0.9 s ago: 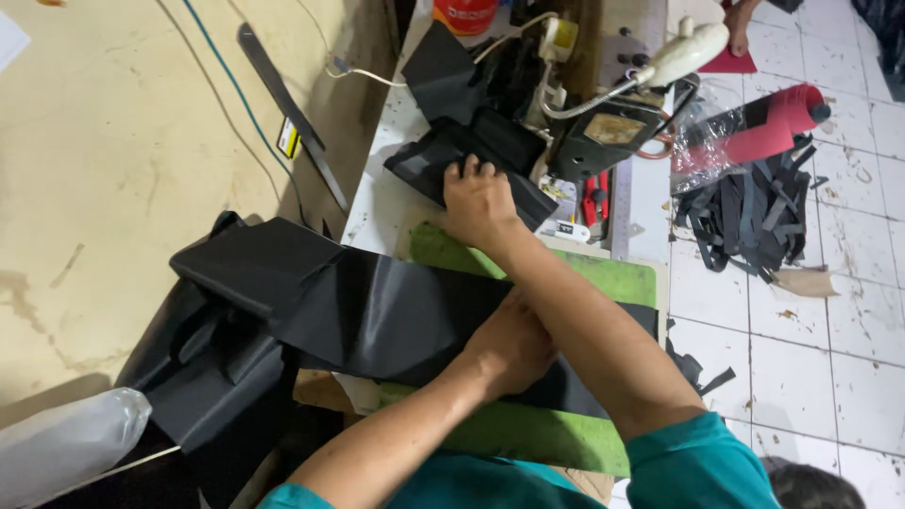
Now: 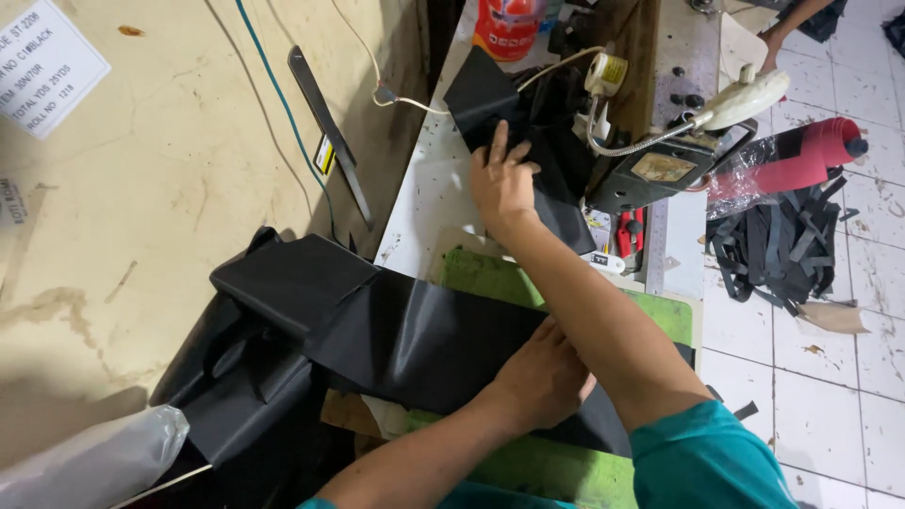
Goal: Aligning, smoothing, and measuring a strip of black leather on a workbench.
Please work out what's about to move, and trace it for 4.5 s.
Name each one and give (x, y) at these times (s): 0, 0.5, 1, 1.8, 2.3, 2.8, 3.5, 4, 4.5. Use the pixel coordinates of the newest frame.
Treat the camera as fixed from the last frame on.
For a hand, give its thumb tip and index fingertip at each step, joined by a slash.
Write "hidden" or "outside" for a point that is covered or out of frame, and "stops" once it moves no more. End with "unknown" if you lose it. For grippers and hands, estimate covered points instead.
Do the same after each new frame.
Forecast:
folded black leather piece: (526, 167) (523, 157) (532, 153) (523, 159) (536, 190) stops
steel ruler: (656, 238) (656, 238) (656, 238) (656, 238) (664, 220) (701, 216) (673, 361) (652, 379) (647, 382)
left hand: (593, 373)/(604, 338) (596, 372)/(610, 324) (595, 375)/(606, 329) (602, 376)/(605, 346) (622, 382)/(615, 334) (621, 383)/(616, 335) (615, 384)/(610, 333) stops
right hand: (488, 172)/(490, 149) (503, 172)/(518, 169) (523, 166)/(523, 153) (477, 185)/(476, 152) (644, 260)/(674, 247) (687, 261)/(700, 236) (645, 455)/(670, 409) (639, 446)/(660, 421) (684, 412)/(684, 407)

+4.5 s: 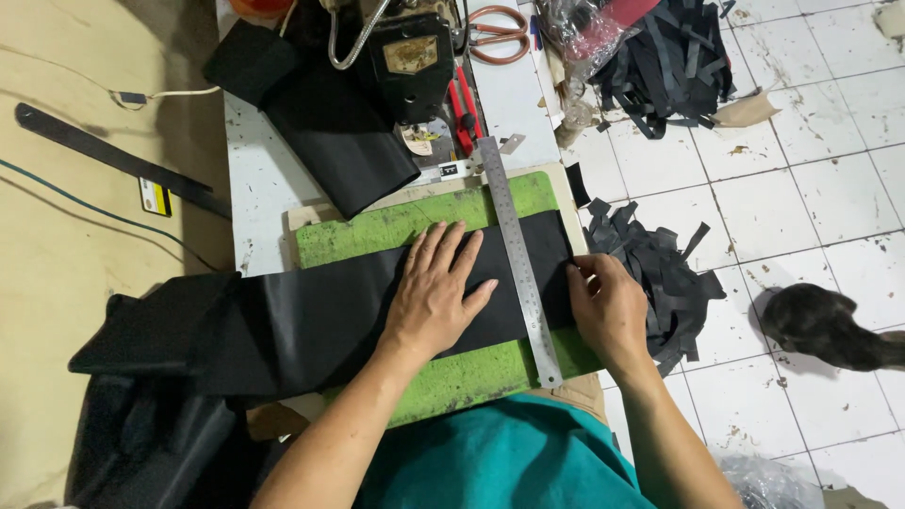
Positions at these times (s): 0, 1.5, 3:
right hand: (573, 271)/(575, 265) (572, 322)/(563, 307) (500, 275)/(495, 230)

